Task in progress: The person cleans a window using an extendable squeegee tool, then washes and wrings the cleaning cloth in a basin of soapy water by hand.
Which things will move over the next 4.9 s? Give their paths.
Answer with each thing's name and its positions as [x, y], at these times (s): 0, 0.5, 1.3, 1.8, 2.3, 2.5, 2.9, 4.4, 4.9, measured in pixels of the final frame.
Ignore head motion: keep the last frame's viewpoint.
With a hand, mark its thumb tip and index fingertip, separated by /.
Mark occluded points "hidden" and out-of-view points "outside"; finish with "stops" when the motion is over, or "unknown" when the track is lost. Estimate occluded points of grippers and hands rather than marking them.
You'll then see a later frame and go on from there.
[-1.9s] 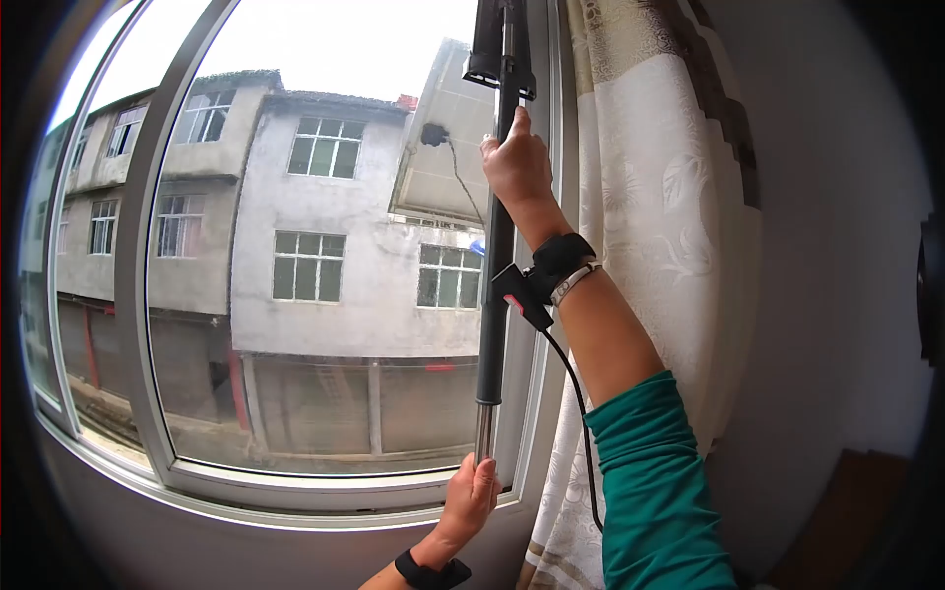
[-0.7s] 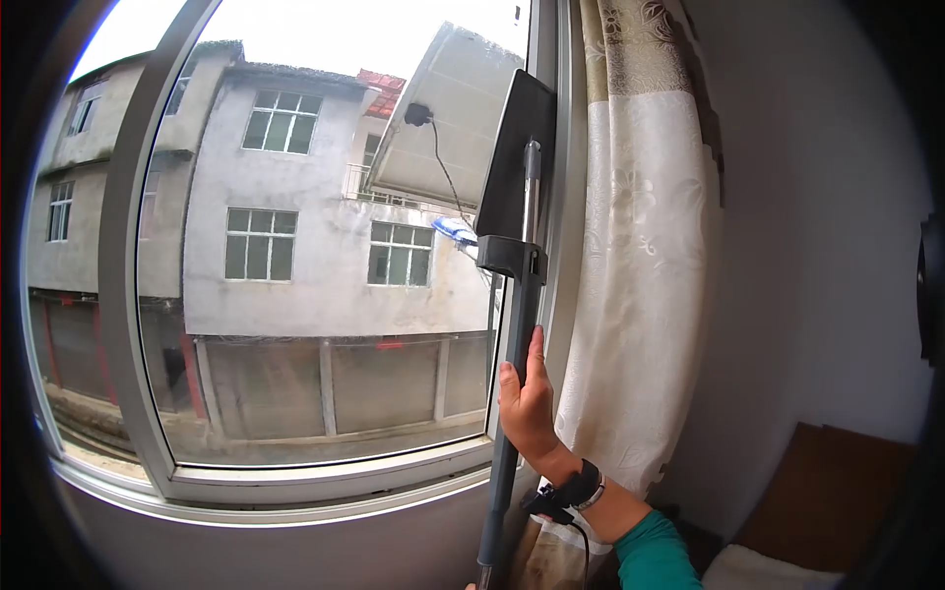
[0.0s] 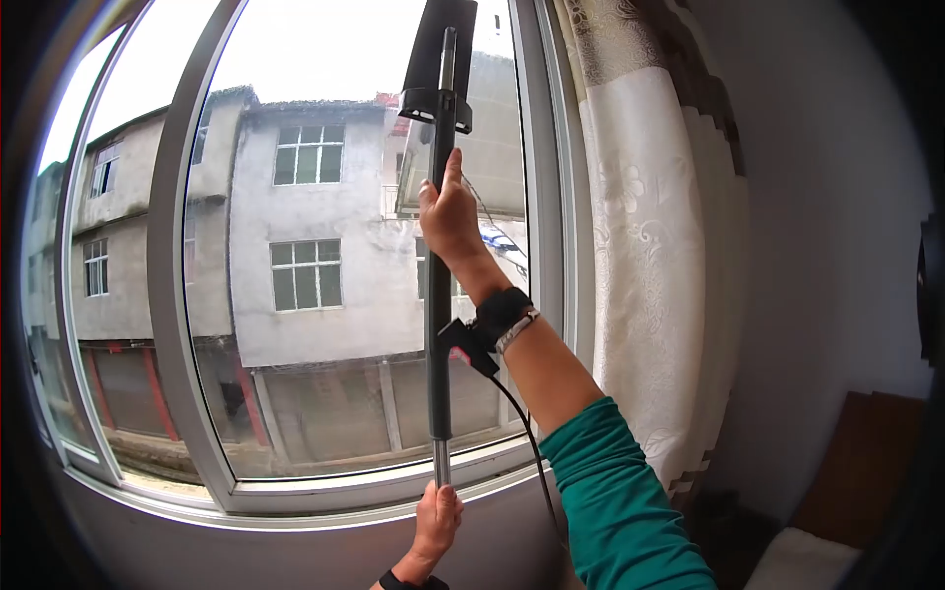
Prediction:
grey flat mop with long handle: [440, 236] [398, 275] [365, 182] [437, 186] [424, 199] [420, 204] [341, 102] [278, 553] [401, 514]
left hand: [446, 483]/[452, 496] [337, 562]/[343, 572] [377, 431]/[393, 453] [384, 435]/[387, 466] unknown
right hand: [426, 178]/[463, 148] [395, 222]/[445, 197] [341, 182]/[387, 145] [417, 182]/[461, 161] unknown

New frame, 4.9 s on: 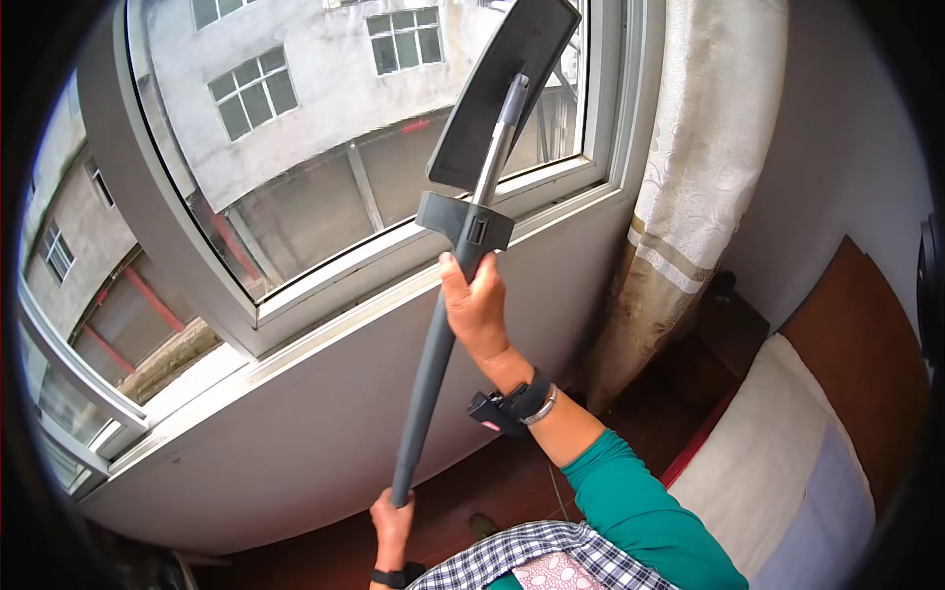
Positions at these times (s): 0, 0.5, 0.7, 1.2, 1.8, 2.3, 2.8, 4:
grey flat mop with long handle: [464, 265] [261, 368] [401, 283] [316, 372] [361, 156] [310, 180] [211, 4] [178, 9]
left hand: [410, 489]/[400, 492] outside [207, 541]/[210, 560] [218, 585]/outside [208, 495]/[194, 506] [187, 537]/[180, 536] [150, 523]/[144, 526] [354, 367]/[389, 365]
right hand: [439, 260]/[456, 265] [254, 369]/[256, 373] [398, 270]/[384, 290] [284, 382]/[287, 383] [354, 106]/[339, 136] [288, 175]/[284, 187] outside unknown

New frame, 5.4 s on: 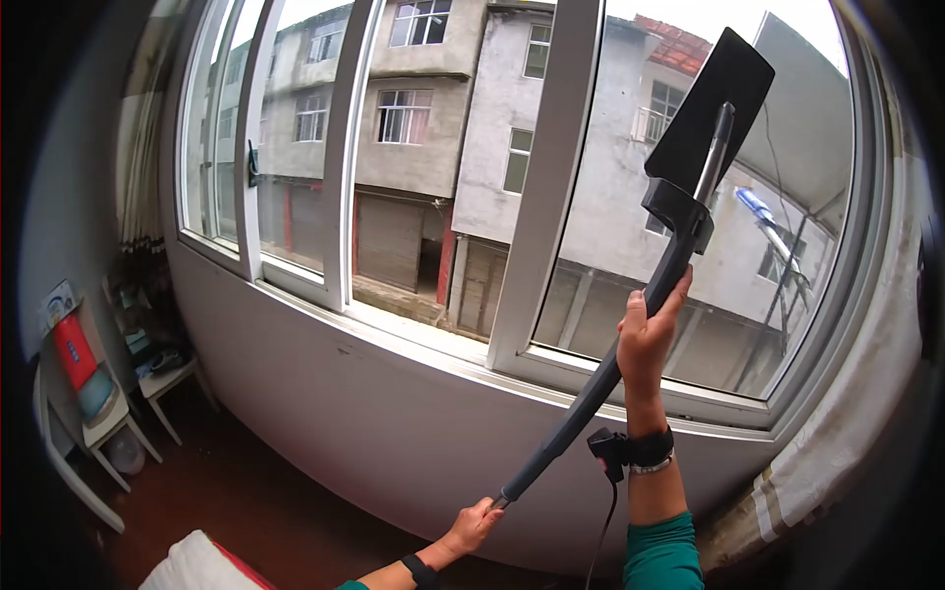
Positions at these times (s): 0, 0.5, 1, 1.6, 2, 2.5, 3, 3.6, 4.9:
grey flat mop with long handle: [667, 273] [498, 302] [175, 270] [72, 293] [119, 264] [220, 220] [264, 148] [369, 38] [315, 200]
white-framed sliding window pane: [298, 140] [298, 140] [284, 141] [318, 183] [361, 146] [358, 92] [307, 128] stops
left hand: [498, 505]/[486, 510] [411, 532]/[402, 529] [232, 455]/[230, 465] [211, 442]/[209, 451] [244, 442]/[241, 450] [281, 443]/[278, 452] unknown
right hand: [638, 295]/[683, 265] [422, 365]/[481, 310] [272, 240]/[281, 233] [364, 234]/[363, 228] [459, 268]/[463, 251] [429, 284]/[439, 263] unknown

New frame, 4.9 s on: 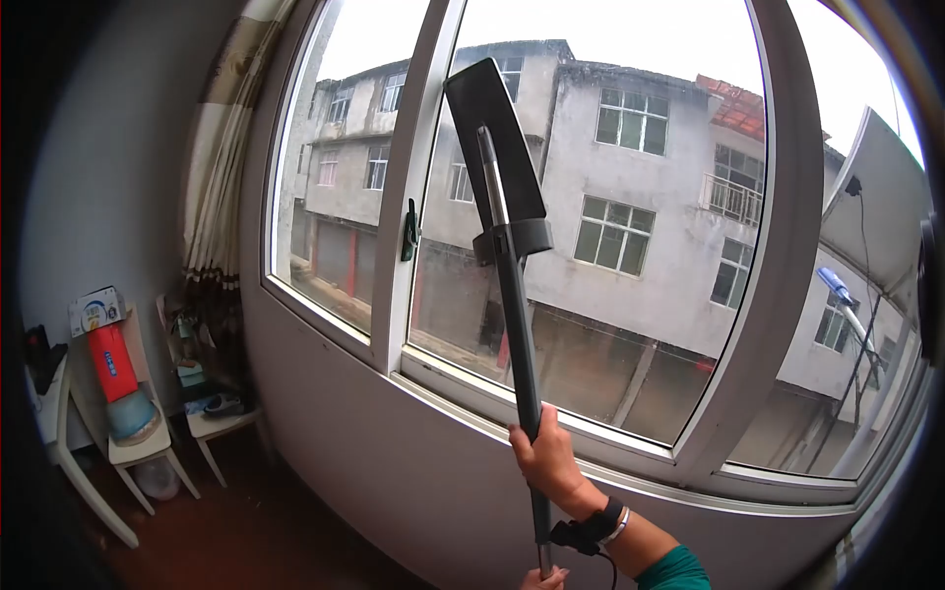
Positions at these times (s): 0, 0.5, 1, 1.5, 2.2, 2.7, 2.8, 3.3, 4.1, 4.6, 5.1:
grey flat mop with long handle: [515, 302] [649, 171] [617, 257] [583, 300] [654, 444] [584, 417] [597, 425] [702, 464] [647, 458] [677, 410] [674, 445]
left hand: [558, 564]/[558, 578] [656, 428]/[643, 448] [641, 542]/[652, 517] [563, 233]/[513, 175] [588, 451]/[564, 386] [525, 411]/[501, 359] [543, 419]/[516, 363] [611, 461]/[614, 400] [572, 419]/[580, 371] [664, 285]/[706, 280] [707, 330]/[736, 322]
right hand: [514, 421]/[537, 402] [638, 190]/[665, 164] [641, 359]/[656, 327] [634, 416]/[649, 384] [772, 499]/[768, 469] [702, 478]/[696, 446] [718, 483]/[711, 453] [815, 506]/[816, 481] [731, 514]/[739, 500] [658, 521]/[676, 515] [616, 536]/[629, 537]

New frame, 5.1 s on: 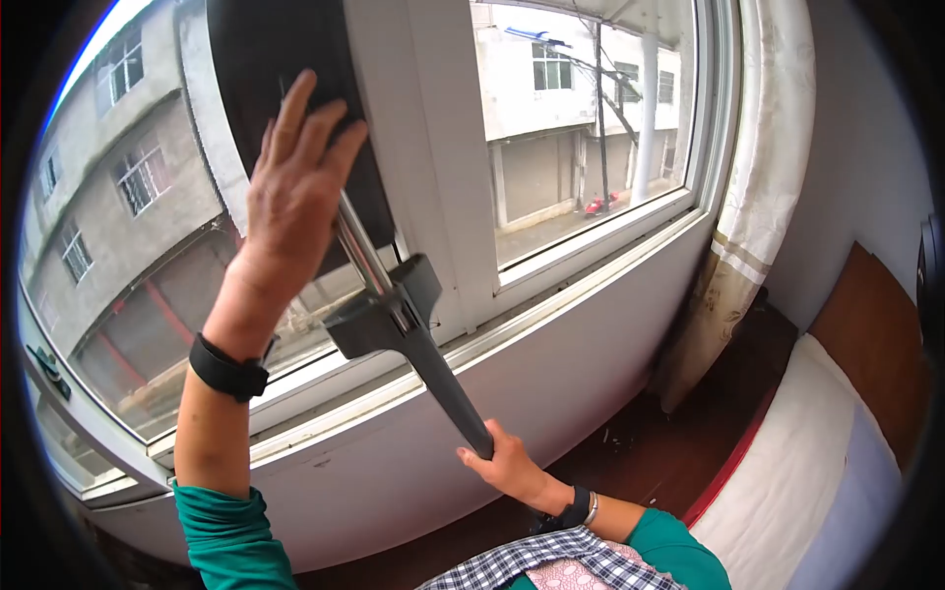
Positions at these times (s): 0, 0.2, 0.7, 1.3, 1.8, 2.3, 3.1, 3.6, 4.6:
grey flat mop with long handle: [406, 336] [424, 368] [364, 428] [253, 466] [283, 486] [536, 324] [508, 327] [235, 354] [435, 421]
left hand: [321, 167]/[356, 122] [346, 217]/[370, 182] [238, 320]/[260, 289] [147, 377]/[145, 353] [171, 401]/[164, 372] [336, 329]/[321, 308] [350, 393]/[348, 396] [196, 416]/[198, 428] [325, 479]/[320, 477]
right hand: [461, 448]/[476, 432] [473, 460]/[487, 447] [450, 485]/[448, 469] [377, 519]/[375, 501] [436, 523]/[425, 508] [739, 312]/[747, 291] [734, 215]/[727, 200] [404, 152]/[394, 154] [655, 257]/[648, 252]

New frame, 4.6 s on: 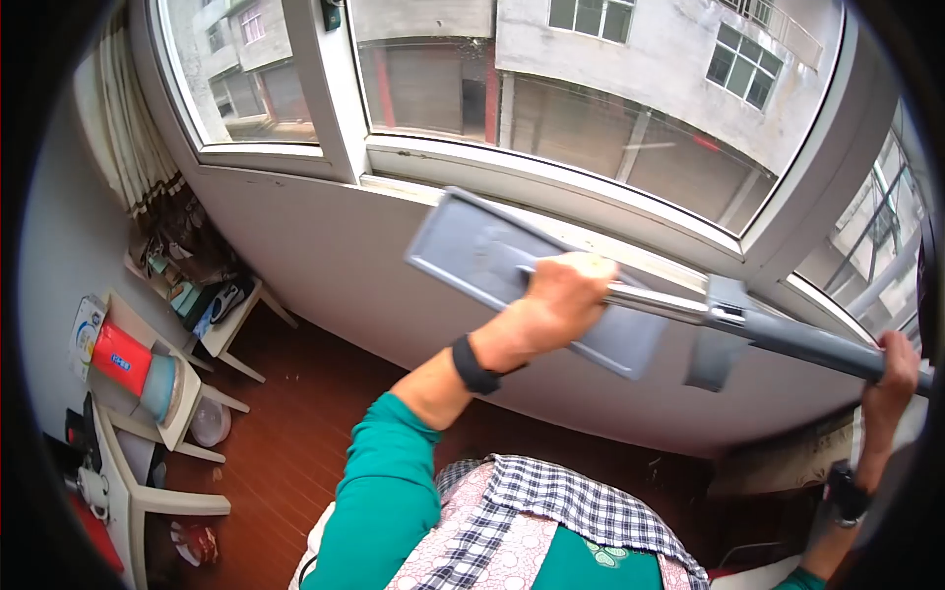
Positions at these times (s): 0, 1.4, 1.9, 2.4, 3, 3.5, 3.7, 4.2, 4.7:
grey flat mop with long handle: [738, 320] [337, 390] [217, 400] [202, 453] [175, 514] hidden hidden hidden hidden
left hand: [593, 288]/[596, 282] [369, 447]/[368, 440] [288, 445]/[288, 434] [228, 417]/[234, 419] [193, 525]/[191, 528] unknown
right hand: [883, 352]/[885, 344] [439, 434]/[450, 427] [301, 405]/[310, 396] [240, 382]/[242, 383] [186, 452]/[190, 449] [155, 552]/[158, 552] unknown

